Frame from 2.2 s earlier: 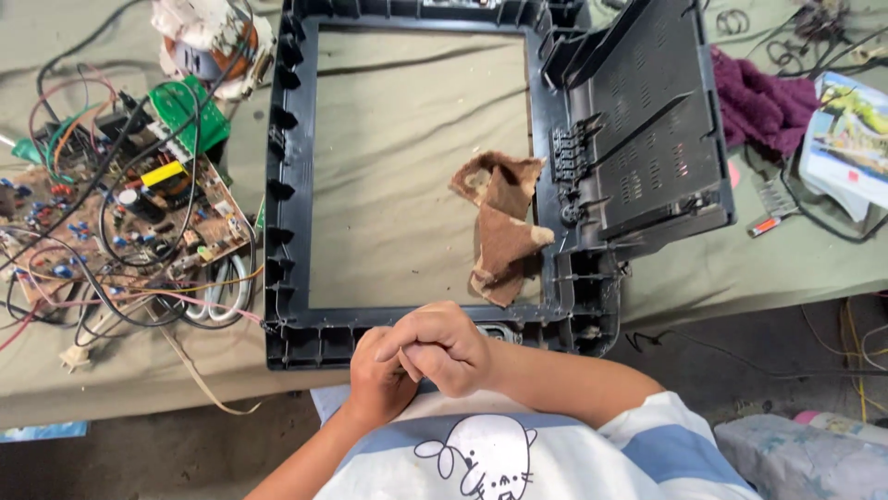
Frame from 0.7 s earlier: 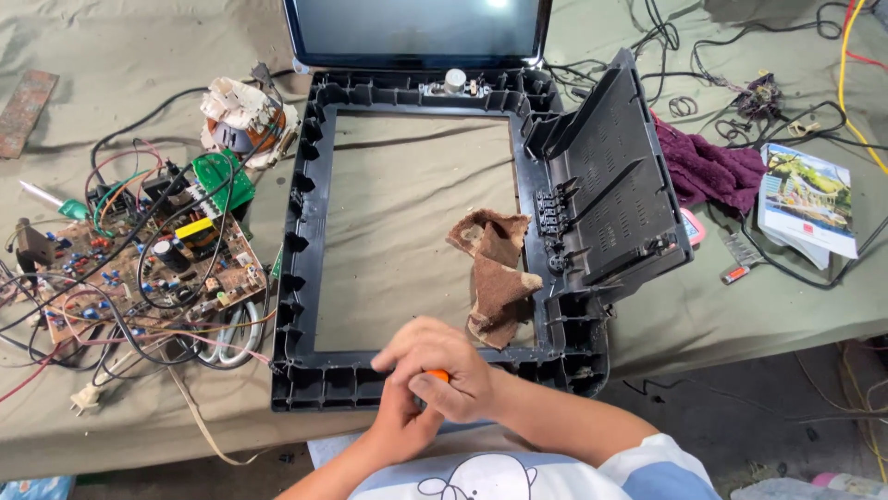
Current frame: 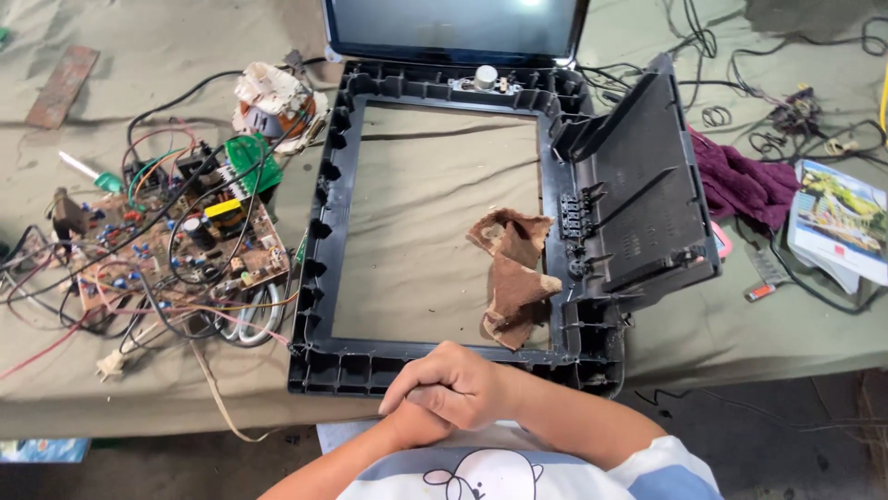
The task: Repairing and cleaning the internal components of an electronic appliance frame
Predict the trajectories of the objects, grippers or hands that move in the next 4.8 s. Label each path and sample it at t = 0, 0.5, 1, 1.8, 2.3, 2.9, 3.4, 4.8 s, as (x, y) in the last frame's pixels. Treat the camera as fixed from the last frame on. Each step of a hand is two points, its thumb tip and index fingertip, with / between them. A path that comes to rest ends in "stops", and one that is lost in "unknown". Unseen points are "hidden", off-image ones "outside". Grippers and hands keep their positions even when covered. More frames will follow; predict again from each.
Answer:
orange and black screwdriver: hidden hidden hidden hidden (444, 358) (540, 300) (501, 224) (477, 196)
left hand: (432, 435)/(417, 444) (411, 448)/(383, 459) (446, 459)/(413, 469) (481, 415)/(483, 380) (490, 399)/(492, 356) (483, 403)/(485, 366) (480, 397)/(483, 368) (415, 348)/(408, 339)
right hand: (411, 390)/(385, 406) (408, 431)/(388, 448) (408, 386)/(383, 399) (405, 349)/(384, 356) (408, 364)/(385, 370) (573, 233)/(569, 224) (511, 226)/(540, 199) (529, 279)/(522, 265)

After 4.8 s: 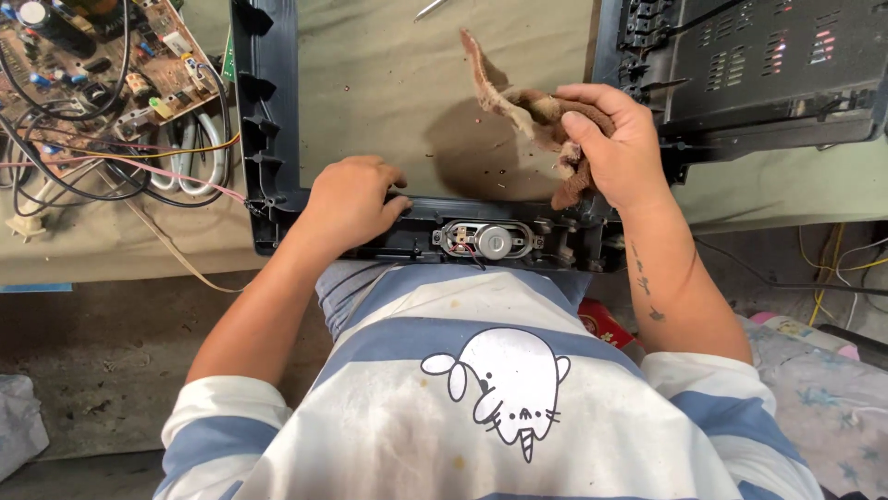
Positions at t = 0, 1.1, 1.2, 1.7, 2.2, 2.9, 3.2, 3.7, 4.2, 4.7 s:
brown patterned cloth: (544, 122) (379, 164) (359, 167) (455, 184) (461, 183) (510, 187) outside (873, 104) outside outside
black plastic TV frame with vented base: (617, 35) (589, 13) (598, 10) (637, 10) (636, 20) (640, 16) stops
left hand: (408, 202)/(399, 188) (243, 206)/(217, 175) (249, 207)/(222, 174) (268, 192)/(237, 167) (264, 192)/(243, 168) (277, 190)/(253, 168) (343, 192)/(319, 168) (480, 212)/(474, 176) (479, 209)/(471, 180) (478, 215)/(465, 203)
right hand: (567, 117)/(560, 94) (400, 205)/(384, 194) (332, 200)/(317, 180) (456, 209)/(456, 195) (457, 208)/(463, 200) (508, 202)/(510, 202) outside outside outside (887, 11)/outside

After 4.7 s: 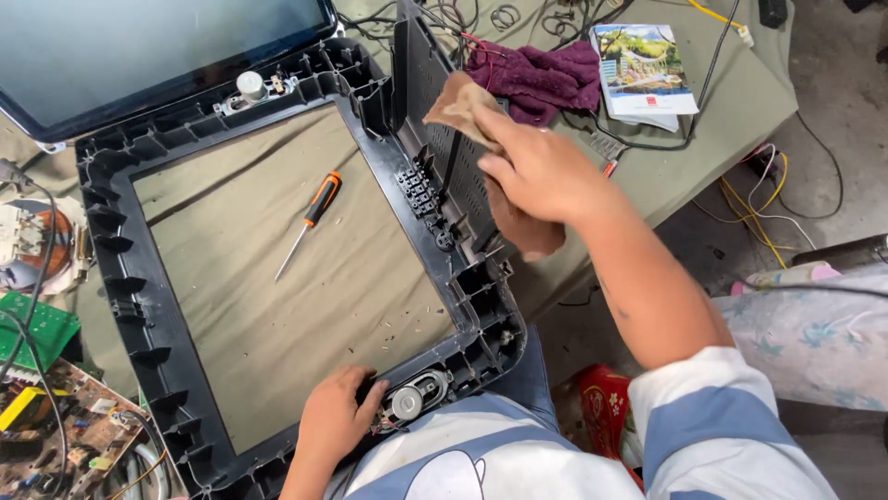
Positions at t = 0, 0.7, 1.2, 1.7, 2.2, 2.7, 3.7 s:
brown patterned cloth: (497, 160) (479, 148) (486, 151) (484, 124) (479, 107) (508, 114) (550, 152)
black plastic TV frame with vented base: (402, 201) (402, 201) (402, 201) (405, 207) (413, 205) (424, 212) (376, 190)
left hand: (383, 384)/(373, 379) (385, 383)/(367, 393) (381, 383)/(366, 397) (281, 473)/(280, 467) outside outside outside
right hand: (482, 160)/(469, 96) (449, 110)/(442, 52) (480, 148)/(487, 97) (447, 109)/(473, 90) (449, 93)/(468, 82) (476, 98)/(495, 84) (532, 103)/(543, 88)

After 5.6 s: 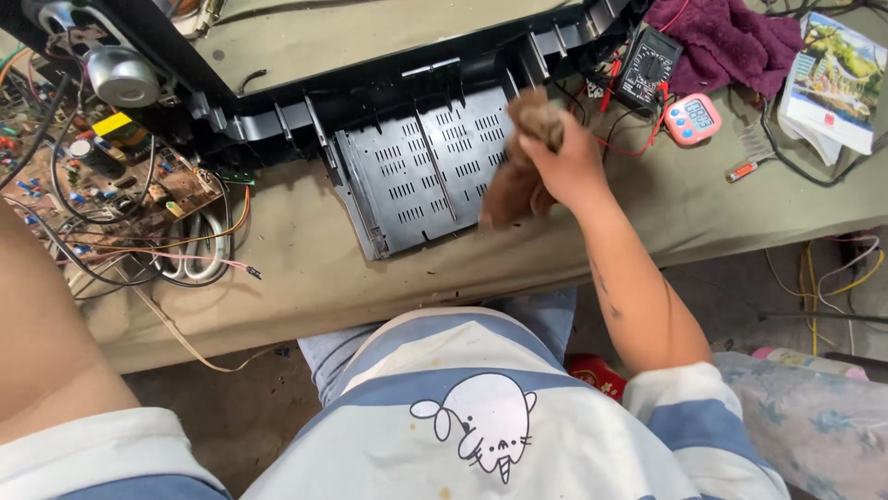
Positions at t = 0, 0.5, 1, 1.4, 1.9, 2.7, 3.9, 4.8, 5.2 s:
brown patterned cloth: (524, 160) (474, 160) (480, 129) (480, 154) (475, 151) (476, 188) (504, 163) stops
pink digital timer: (691, 119) (691, 119) (691, 119) (691, 119) (691, 119) (691, 119) (710, 113) (740, 106) (742, 105)
right hand: (516, 151)/(535, 117) (461, 190)/(462, 160) (459, 120)/(478, 78) (466, 171)/(478, 128) (460, 163)/(467, 124) (468, 197)/(453, 167) (681, 133)/(739, 98) (712, 127)/(773, 79) (715, 128)/(776, 81)

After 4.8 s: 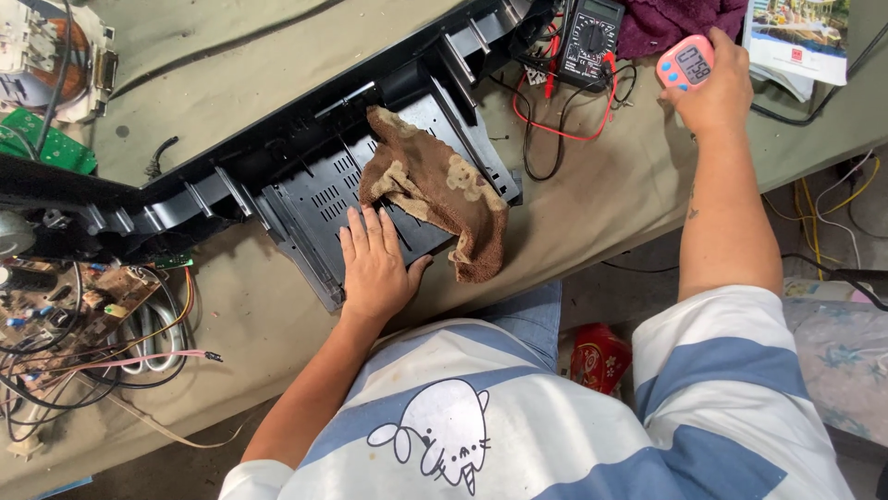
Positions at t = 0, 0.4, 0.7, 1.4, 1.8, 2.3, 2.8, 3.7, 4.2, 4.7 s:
brown patterned cloth: (441, 187) (441, 187) (441, 187) (441, 187) (396, 167) (362, 207) (355, 249) (348, 217) stops
left hand: (431, 256)/(382, 211) (431, 256)/(383, 211) (431, 257)/(382, 210) (428, 261)/(381, 209) (395, 269)/(363, 230) (345, 272)/(293, 237) (344, 280)/(292, 238) (275, 263)/(250, 241) (282, 280)/(261, 266) (302, 271)/(269, 244)
right hand: (659, 93)/(714, 31) (663, 93)/(718, 34) (663, 97)/(720, 39) (464, 179)/(472, 140) (383, 158)/(383, 120) (367, 189)/(337, 183) (330, 259)/(335, 265) (311, 225)/(286, 197) (307, 226)/(284, 199) (316, 227)/(289, 203)

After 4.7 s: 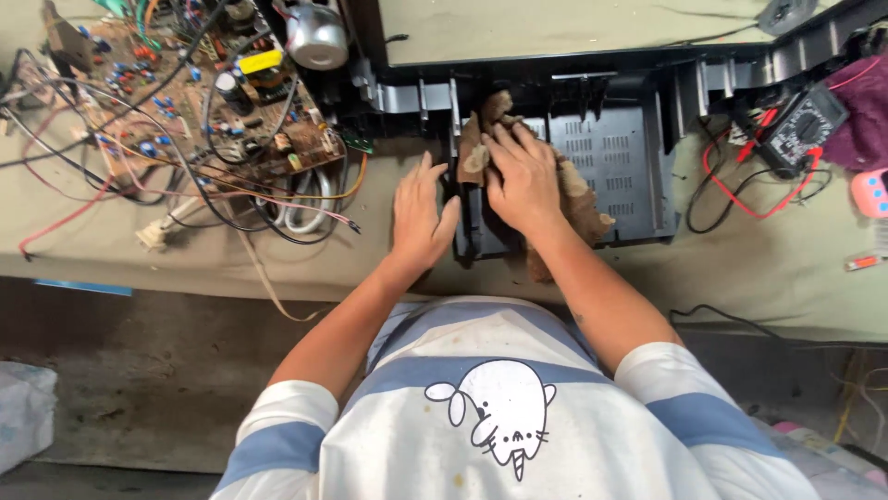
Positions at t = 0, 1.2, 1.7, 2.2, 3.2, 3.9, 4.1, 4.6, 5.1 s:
brown patterned cloth: (530, 178) (535, 222) (524, 200) (518, 185) (526, 216) (487, 93) (532, 112) (497, 112) (589, 102)
left hand: (458, 204)/(446, 166) (504, 246)/(472, 185) (506, 237)/(473, 180) (503, 240)/(473, 183) (502, 238)/(473, 182) (494, 231)/(476, 183) stops
right hand: (492, 171)/(483, 139) (498, 230)/(485, 183) (490, 201)/(484, 152) (487, 178)/(481, 133) (518, 201)/(508, 203) (468, 74)/(456, 39) (537, 64)/(544, 64) (461, 69)/(489, 67) (601, 61)/(613, 65)

